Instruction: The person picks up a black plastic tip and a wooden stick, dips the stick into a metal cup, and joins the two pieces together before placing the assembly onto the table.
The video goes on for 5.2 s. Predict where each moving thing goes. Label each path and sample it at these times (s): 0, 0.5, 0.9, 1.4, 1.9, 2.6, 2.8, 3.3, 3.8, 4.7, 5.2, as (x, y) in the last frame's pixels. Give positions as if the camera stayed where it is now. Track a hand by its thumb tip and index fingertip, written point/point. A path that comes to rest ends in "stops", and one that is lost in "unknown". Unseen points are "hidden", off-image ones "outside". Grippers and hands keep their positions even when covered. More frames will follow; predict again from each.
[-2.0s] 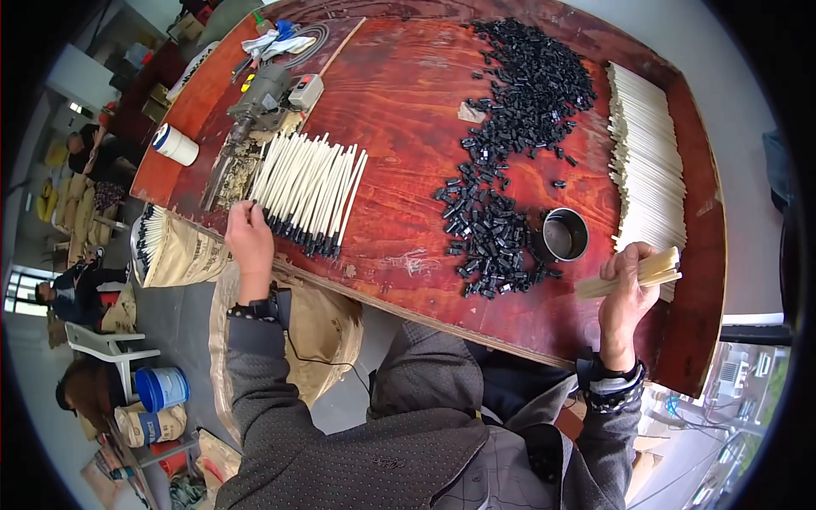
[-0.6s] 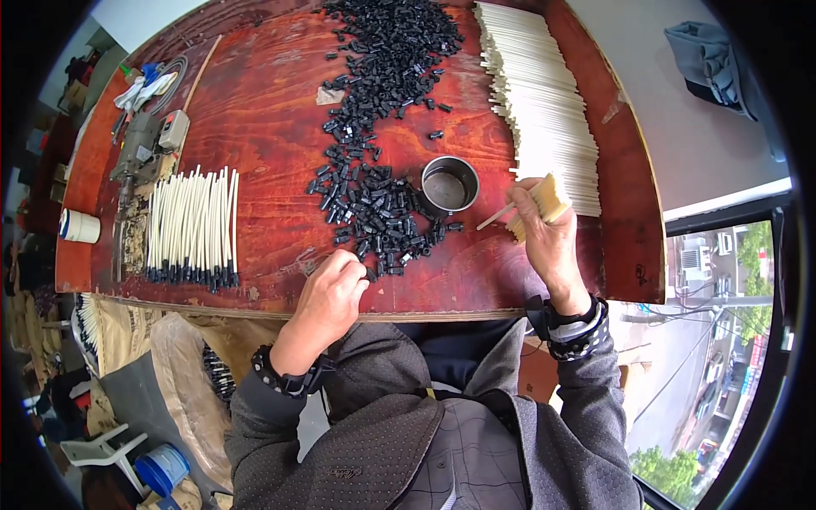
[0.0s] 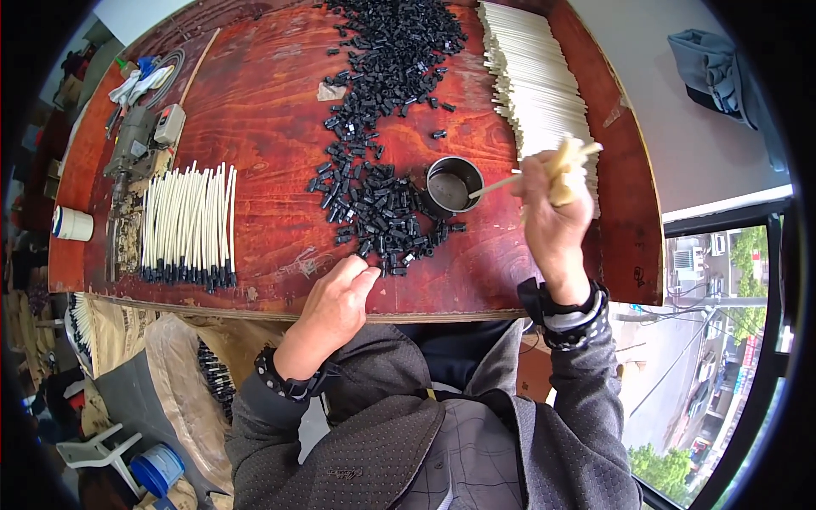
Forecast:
bundle of wooden sticks: (564, 176) (560, 180) (541, 210) (514, 212) (547, 198) (545, 207) (545, 211) (544, 180) (554, 190) (561, 195) (547, 196)
wooden stick: (529, 173) (524, 176) (487, 220) (451, 195) (149, 221) hidden hidden hidden hidden hidden hidden
black plastic tip: (379, 272) (366, 276) (414, 265) (377, 249) (146, 266) hidden hidden hidden hidden hidden hidden
wooden stick: hidden hidden hidden hidden hidden (512, 208) (515, 206) (524, 169) (494, 196) (233, 164) hidden
black plastic tip: hidden hidden hidden hidden hidden hidden hidden (354, 262) (397, 252) (213, 236) hidden
left hand: (368, 287)/(377, 273) (364, 282)/(367, 272) (411, 275)/(407, 267) (367, 252)/(363, 246) (147, 267)/(143, 263) (353, 269)/(359, 253) (356, 269)/(360, 255) (351, 266)/(350, 256) (392, 258)/(391, 249) (216, 246)/(212, 242) (183, 257)/(174, 249)
right hand: (528, 163)/(529, 164) (518, 166)/(523, 162) (513, 188)/(505, 193) (487, 205)/(484, 205) (531, 175)/(528, 176) (527, 191)/(523, 189) (519, 200)/(519, 196) (525, 161)/(526, 162) (521, 165)/(514, 172) (534, 177)/(532, 179) (526, 179)/(522, 185)

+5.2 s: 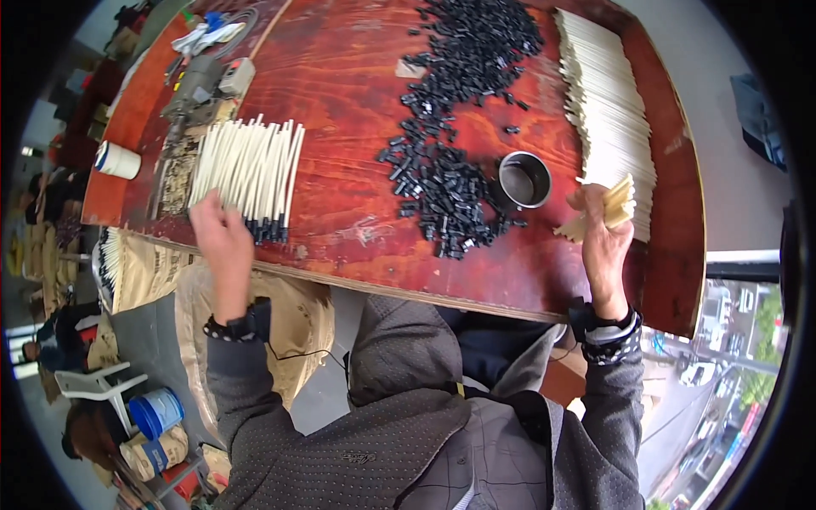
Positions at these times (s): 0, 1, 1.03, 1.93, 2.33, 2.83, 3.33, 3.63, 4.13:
bundle of wooden sticks: (607, 210) (647, 215) (649, 213) (635, 211) (628, 220) (599, 250) (625, 208) (616, 202) (609, 213)
wooden stick: hidden (620, 204) (621, 201) (594, 199) (571, 218) (557, 232) (363, 124) (203, 154) hidden
black plastic tip: hidden (425, 230) (425, 229) (436, 239) (475, 250) (474, 256) (314, 186) (195, 207) hidden
left hand: (236, 205)/(228, 196) (423, 234)/(429, 221) (424, 233)/(429, 220) (439, 245)/(439, 223) (468, 255)/(476, 237) (478, 261)/(480, 247) (309, 195)/(305, 186) (198, 210)/(195, 206) (303, 215)/(303, 199)
right hand: (591, 190)/(585, 195) (611, 190)/(609, 193) (613, 187)/(611, 189) (606, 182)/(600, 184) (600, 192)/(589, 196) (552, 215)/(551, 216) (597, 186)/(594, 189) (597, 182)/(591, 189) (599, 182)/(586, 185)

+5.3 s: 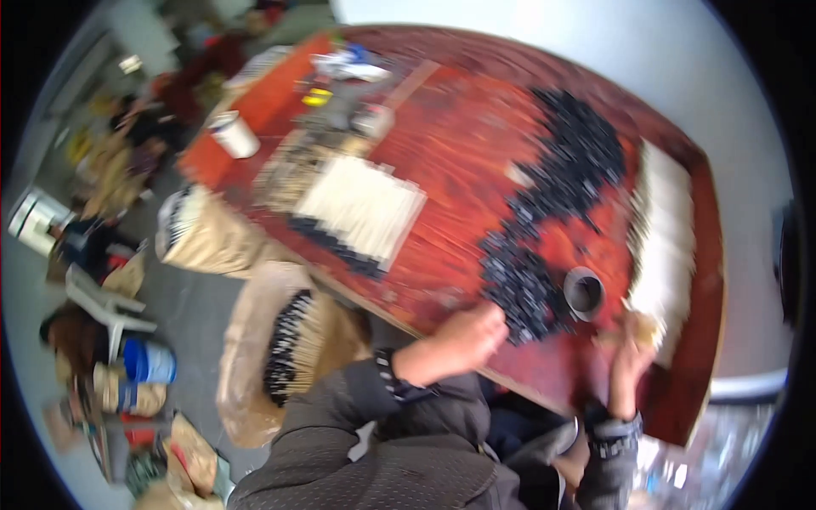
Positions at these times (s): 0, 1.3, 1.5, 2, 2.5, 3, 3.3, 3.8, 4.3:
bundle of wooden sticks: (644, 331) (650, 321) (643, 326) (649, 321) (641, 318) (633, 327) (661, 336) (636, 299) (636, 322)
wooden stick: hidden (615, 314) (609, 319) (538, 243) (316, 186) hidden hidden hidden hidden
black plastic tip: hidden (535, 330) (541, 336) (478, 274) hidden hidden hidden hidden hidden
wooden stick: hidden hidden hidden hidden hidden (615, 321) (639, 321) (614, 291) (594, 318)
black plastic tip: hidden hidden hidden hidden hidden hidden (473, 296) (474, 300) (527, 331)
left hand: (492, 339)/(493, 333) (531, 336)/(533, 329) (537, 342)/(542, 334) (467, 278)/(467, 270) (328, 229)/(325, 221) (472, 297)/(479, 286) (469, 298)/(474, 290) (472, 302)/(474, 294) (523, 338)/(523, 328)
right hand: (631, 313)/(624, 310) (639, 294)/(627, 299) (633, 300)/(620, 305) (623, 302)/(623, 307) (637, 295)/(627, 300) (619, 310)/(617, 311) (650, 308)/(642, 309) (619, 278)/(622, 283) (626, 294)/(612, 302)

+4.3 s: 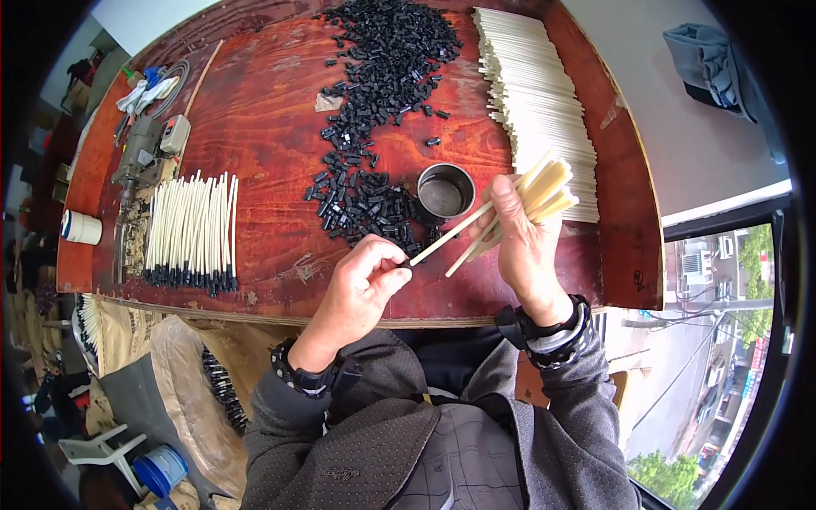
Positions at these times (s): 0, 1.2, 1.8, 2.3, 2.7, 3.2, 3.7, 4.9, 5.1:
bundle of wooden sticks: (529, 204) (521, 197) (530, 181) (551, 182) (520, 209) (541, 190) (531, 194) (516, 201) (457, 262)
wooden stick: hidden (479, 218) (505, 176) (490, 194) (464, 229) (312, 175) hidden hidden hidden
black plastic tip: hidden hidden hidden (372, 268) (402, 272) (277, 241) hidden hidden hidden
left hand: (403, 275)/(398, 264) (313, 271)/(314, 257) (396, 292)/(396, 282) (375, 275)/(372, 265) (401, 277)/(398, 267) (275, 250)/(269, 241) (222, 270)/(217, 263) (377, 284)/(380, 277) (377, 285)/(380, 277)
right hand: (498, 177)/(487, 192) (492, 176)/(485, 203) (497, 162)/(499, 164) (510, 161)/(501, 177) (489, 181)/(477, 199) (502, 173)/(502, 183) (509, 172)/(501, 184) (493, 205)/(490, 210) (452, 259)/(440, 246)

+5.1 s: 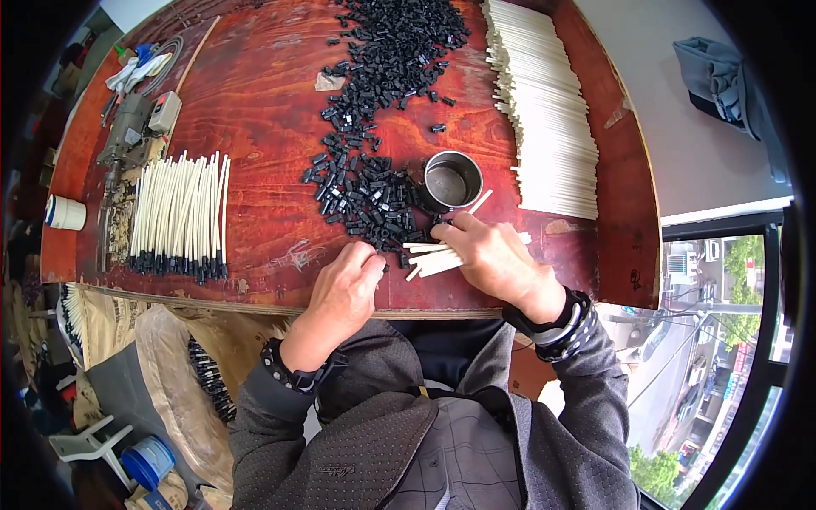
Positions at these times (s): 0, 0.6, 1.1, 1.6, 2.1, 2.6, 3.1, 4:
bundle of wooden sticks: (459, 254) (472, 252) (561, 162) (556, 186) (529, 206) (551, 191) (559, 197) (547, 195)
wooden stick: (450, 235) (461, 238) (520, 158) (502, 179) (469, 205) (211, 183) hidden hidden
black plastic tip: (385, 269) (383, 267) (382, 265) (401, 251) (403, 255) (202, 253) hidden hidden
wooden stick: hidden hidden hidden hidden hidden hidden (520, 213) (530, 195)
left hand: (376, 274)/(380, 266) (376, 273)/(377, 266) (377, 272)/(379, 260) (399, 259)/(397, 249) (403, 262)/(399, 252) (205, 257)/(200, 254) (287, 253)/(283, 239) (399, 273)/(399, 263)
right hand: (454, 250)/(443, 237) (476, 244)/(467, 234) (514, 159)/(512, 159) (514, 166)/(503, 169) (482, 189)/(469, 193) (535, 164)/(515, 187) (537, 168)/(513, 202) (521, 180)/(520, 187)

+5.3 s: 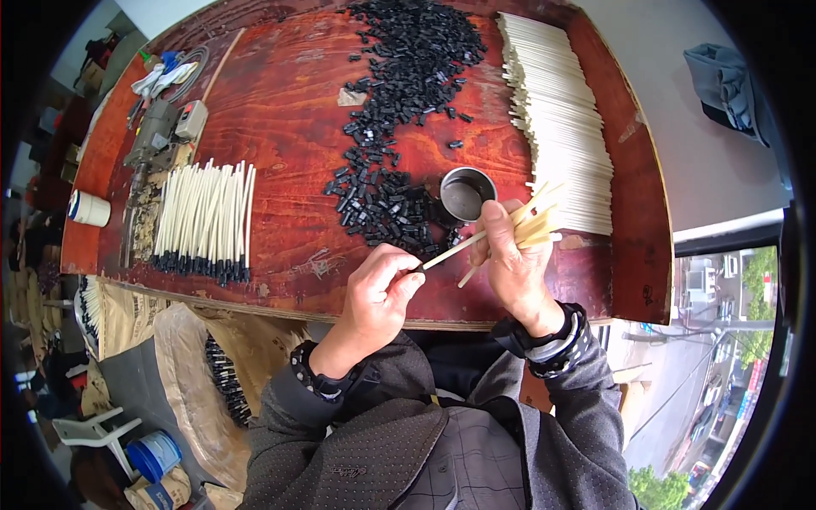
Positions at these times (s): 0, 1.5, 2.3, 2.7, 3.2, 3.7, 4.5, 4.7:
bundle of wooden sticks: (525, 231) (578, 197) (543, 226) (522, 220) (555, 214) (566, 219) (586, 200) (547, 193)
wooden stick: hidden (542, 190) (490, 233) (443, 200) (185, 209) hidden hidden hidden
black plastic tip: hidden (411, 275) (425, 273) (375, 253) (184, 254) hidden hidden hidden
wooden stick: hidden hidden hidden hidden hidden (535, 227) (559, 199) (535, 185)
left hand: (421, 273)/(418, 264) (405, 279)/(408, 272) (422, 278)/(420, 271) (365, 257)/(361, 250) (192, 253)/(188, 250) (400, 267)/(403, 254) stops
right hand: (490, 205)/(482, 225) (544, 170)/(534, 185) (521, 187)/(504, 215) (495, 193)/(488, 214) (537, 176)/(508, 220) (548, 191)/(526, 224) (544, 188)/(545, 190) (521, 177)/(523, 177)

